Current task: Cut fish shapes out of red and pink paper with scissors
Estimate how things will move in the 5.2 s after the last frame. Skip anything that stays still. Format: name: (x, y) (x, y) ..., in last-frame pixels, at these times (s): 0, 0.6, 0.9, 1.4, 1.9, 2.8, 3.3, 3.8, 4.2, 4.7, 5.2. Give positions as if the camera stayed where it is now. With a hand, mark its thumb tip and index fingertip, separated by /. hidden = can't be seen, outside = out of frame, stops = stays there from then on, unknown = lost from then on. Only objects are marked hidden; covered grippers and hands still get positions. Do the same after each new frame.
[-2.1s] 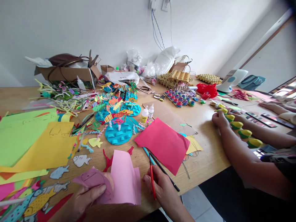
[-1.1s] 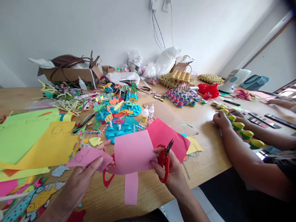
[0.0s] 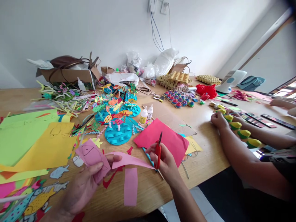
red-handled scissors: (159, 152) (153, 173) (166, 166) (187, 154) (179, 141) (130, 148) (127, 148) (121, 144) (119, 158) (118, 176) (119, 174)
small pink paper with fish drawing: (93, 159) (77, 162) (97, 162) (137, 162) (135, 154) (109, 144) (104, 143) (97, 141) (85, 139) (86, 139) (90, 141)
large pink paper sheet with narrow tab: (131, 161) (111, 156) (130, 162) (159, 155) (162, 148) stops
left hand: (104, 161)/(112, 160) (95, 162)/(102, 157) (112, 165)/(116, 172) (143, 164)/(150, 164) (138, 159)/(136, 163) (114, 151)/(118, 152) (112, 153)/(112, 155) (105, 148)/(103, 159) (97, 151)/(94, 162) (100, 152)/(102, 155) (103, 154)/(105, 155)
right hand: (150, 153)/(151, 150) (148, 177)/(148, 173) (159, 164)/(155, 164) (173, 152)/(177, 151) (177, 145)/(178, 143) (117, 153)/(124, 148) (115, 155)/(120, 152) (109, 152)/(116, 147) (111, 155)/(116, 162) (112, 174)/(119, 182) (112, 173)/(117, 182)

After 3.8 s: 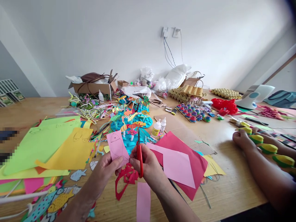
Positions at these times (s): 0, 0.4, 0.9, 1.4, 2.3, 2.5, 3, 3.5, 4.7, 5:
red-handled scissors: (139, 155) (138, 168) (135, 188) stops
small pink paper with fish drawing: (118, 149) (108, 145) (110, 146) (113, 148) (116, 150) (117, 150) (118, 151) (120, 153) (120, 155) (120, 156)
left hand: (124, 157)/(122, 167) (117, 158)/(114, 169) (121, 159)/(122, 163) (124, 162)/(125, 164) (125, 164)/(127, 166) (125, 164)/(127, 166) (124, 163)/(125, 170) (125, 165)/(126, 172) (124, 161)/(124, 166) (124, 162)/(124, 169)
right hand: (129, 161)/(134, 156) (130, 164)/(135, 172) (130, 185)/(136, 193) (129, 183)/(134, 194) (130, 184)/(141, 196) (130, 184)/(142, 194) (132, 183)/(141, 194) (133, 184)/(144, 195) (131, 184)/(142, 195) (130, 184)/(139, 196)

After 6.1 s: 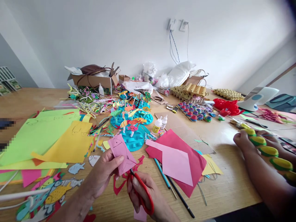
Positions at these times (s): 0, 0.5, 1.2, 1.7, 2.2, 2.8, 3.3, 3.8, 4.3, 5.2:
small pink paper with fish drawing: (122, 154) (122, 156) (123, 157) (123, 158) (124, 161) (123, 161) (123, 161) (123, 160) (123, 161) (125, 165)
left hand: (127, 156)/(123, 161) (129, 158)/(125, 165) (131, 159)/(126, 165) (131, 158)/(125, 166) (131, 160)/(126, 168) (130, 159)/(124, 166) (129, 158)/(125, 169) (130, 158)/(126, 169) (130, 159)/(125, 167) (132, 163)/(126, 172)

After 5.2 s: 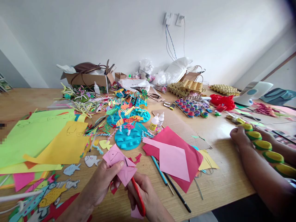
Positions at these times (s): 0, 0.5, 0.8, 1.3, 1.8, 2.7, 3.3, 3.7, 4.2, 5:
small pink paper with fish drawing: (120, 164) (119, 166) (119, 166) (119, 168) (118, 170) (118, 171) (118, 173) (117, 174) (116, 176) (116, 178)
left hand: (127, 162)/(121, 172) (126, 162)/(121, 172) (125, 161)/(121, 168) (125, 162)/(121, 169) (125, 163)/(120, 168) (123, 160)/(119, 167) (124, 162)/(121, 167) stops
right hand: (125, 175)/(126, 194) (127, 177)/(128, 193) (125, 177)/(127, 194) (126, 177)/(130, 194) (125, 178)/(128, 195) (125, 178)/(128, 198) (126, 177)/(129, 197) (124, 177)/(128, 196) (124, 180)/(130, 197) (126, 182)/(131, 199)

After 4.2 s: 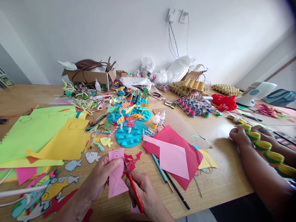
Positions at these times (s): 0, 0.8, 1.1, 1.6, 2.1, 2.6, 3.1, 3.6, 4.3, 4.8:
small pink paper with fish drawing: (117, 173) (117, 174) (117, 174) (116, 173) (116, 175) (116, 177) (116, 178) (114, 179) (112, 183) (108, 186)
left hand: (123, 159)/(121, 164) (123, 160)/(123, 164) (124, 158)/(124, 163) (124, 158)/(124, 161) (126, 160)/(125, 163) (127, 161)/(126, 166) (126, 159)/(124, 165) (127, 161)/(125, 167) (125, 163)/(125, 169) (126, 165)/(121, 173)

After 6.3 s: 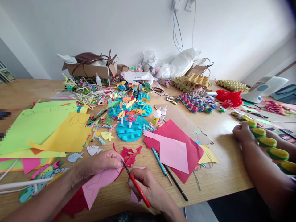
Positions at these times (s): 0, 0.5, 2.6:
red-handled scissors: (134, 181) (138, 176) (132, 172)
small pink paper with fish drawing: (101, 181) (109, 167) hidden
left hand: (122, 165)/(115, 170) (123, 147)/(121, 161) unknown
right hand: (127, 177)/(137, 192) (130, 170)/(137, 187) (127, 164)/(125, 178)

